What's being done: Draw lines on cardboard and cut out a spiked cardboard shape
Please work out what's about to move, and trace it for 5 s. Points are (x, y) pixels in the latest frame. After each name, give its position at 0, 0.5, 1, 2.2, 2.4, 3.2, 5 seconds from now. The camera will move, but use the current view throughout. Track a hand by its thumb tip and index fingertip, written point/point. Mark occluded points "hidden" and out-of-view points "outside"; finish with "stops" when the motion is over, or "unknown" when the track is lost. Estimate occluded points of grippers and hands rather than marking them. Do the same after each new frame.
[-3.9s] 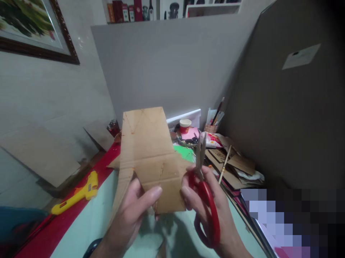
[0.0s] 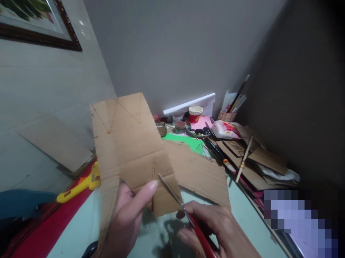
spiked cardboard shape with drawn lines: (132, 156) (138, 157) (137, 154) (144, 161) (145, 163) (148, 159) (147, 164)
red-handled scissors: (191, 220) (193, 219) (189, 219) (196, 225) (197, 227) (198, 226) (199, 225)
left hand: (158, 179)/(153, 161) (162, 182)/(161, 161) (159, 176)/(147, 154) (168, 189)/(170, 168) (168, 189)/(169, 167) (175, 195)/(176, 173) (170, 190)/(165, 190)
right hand: (177, 232)/(183, 235) (172, 238)/(187, 231) (170, 237)/(179, 209) (171, 238)/(175, 205) (171, 235)/(175, 208) (172, 248)/(175, 193) (169, 234)/(171, 198)

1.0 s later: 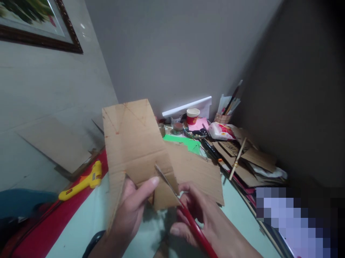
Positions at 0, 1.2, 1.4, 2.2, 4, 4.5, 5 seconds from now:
spiked cardboard shape with drawn lines: (137, 153) (143, 159) (144, 161) (148, 157) (147, 161) (125, 154) (93, 153)
red-handled scissors: (185, 211) (191, 216) (191, 217) (191, 215) (193, 214) (186, 214) (194, 200)
left hand: (157, 172)/(146, 153) (165, 184)/(168, 166) (166, 184)/(167, 165) (172, 188)/(173, 169) (168, 184)/(163, 185) (153, 171)/(141, 155) (133, 164)/(128, 168)
right hand: (168, 228)/(176, 203) (168, 226)/(172, 200) (168, 224)/(172, 203) (169, 231)/(172, 188) (166, 222)/(168, 193) (167, 230)/(169, 189) (177, 195)/(178, 197)

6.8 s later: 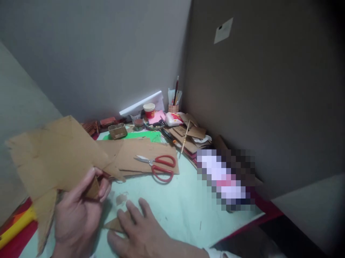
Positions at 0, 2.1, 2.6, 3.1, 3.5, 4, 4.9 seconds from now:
spiked cardboard shape with drawn lines: (57, 156) hidden (116, 157) (143, 176) (132, 150) (102, 159) (115, 153)
small triangular cardboard offcut: (115, 225) (173, 185) (181, 182) (187, 179) stops
right hand: outside/(111, 235) (190, 205)/(181, 191) (188, 186)/(173, 178) (181, 145)/(182, 147) (172, 162)/(169, 155) (169, 190)/(164, 180) (185, 174)/(179, 167)

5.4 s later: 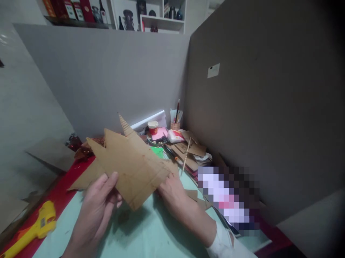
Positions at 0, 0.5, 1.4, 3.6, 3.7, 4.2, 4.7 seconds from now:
spiked cardboard shape with drawn lines: (135, 166) (124, 167) (134, 172) (98, 158) (104, 158) (115, 157) (115, 156)
red-handled scissors: (163, 185) (162, 183) (170, 177) hidden (149, 216) (149, 213) (150, 211)
left hand: (122, 174)/(118, 183) (119, 171)/(112, 180) (124, 173)/(117, 185) (105, 179)/(109, 189) (113, 179)/(115, 189) (125, 178)/(126, 191) (127, 180)/(125, 193)

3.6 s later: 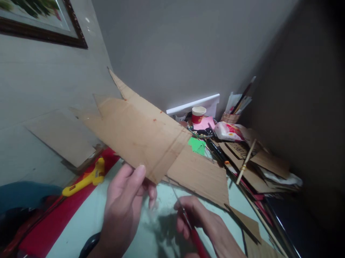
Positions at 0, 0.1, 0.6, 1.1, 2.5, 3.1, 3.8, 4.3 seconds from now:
spiked cardboard shape with drawn lines: (141, 136) (148, 138) (159, 141) (159, 139) (163, 141) (153, 144) (161, 146) (160, 147)
red-handled scissors: hidden (186, 225) (190, 228) (192, 228) (193, 225) (187, 227) (192, 229) (192, 228)
left hand: (146, 164)/(147, 177) (154, 167)/(154, 179) (168, 172)/(165, 187) (169, 174)/(163, 187) (170, 176)/(170, 190) (158, 171)/(155, 182) (167, 175)/(160, 187) (164, 175)/(161, 190)

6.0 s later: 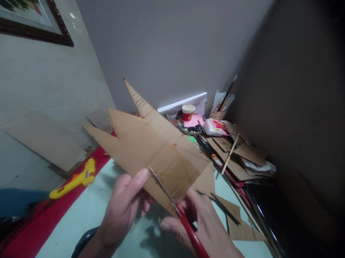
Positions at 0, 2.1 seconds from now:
left hand: (150, 168)/(147, 200) (151, 173)/(149, 209)
right hand: (156, 223)/(175, 211) (161, 234)/(175, 228)

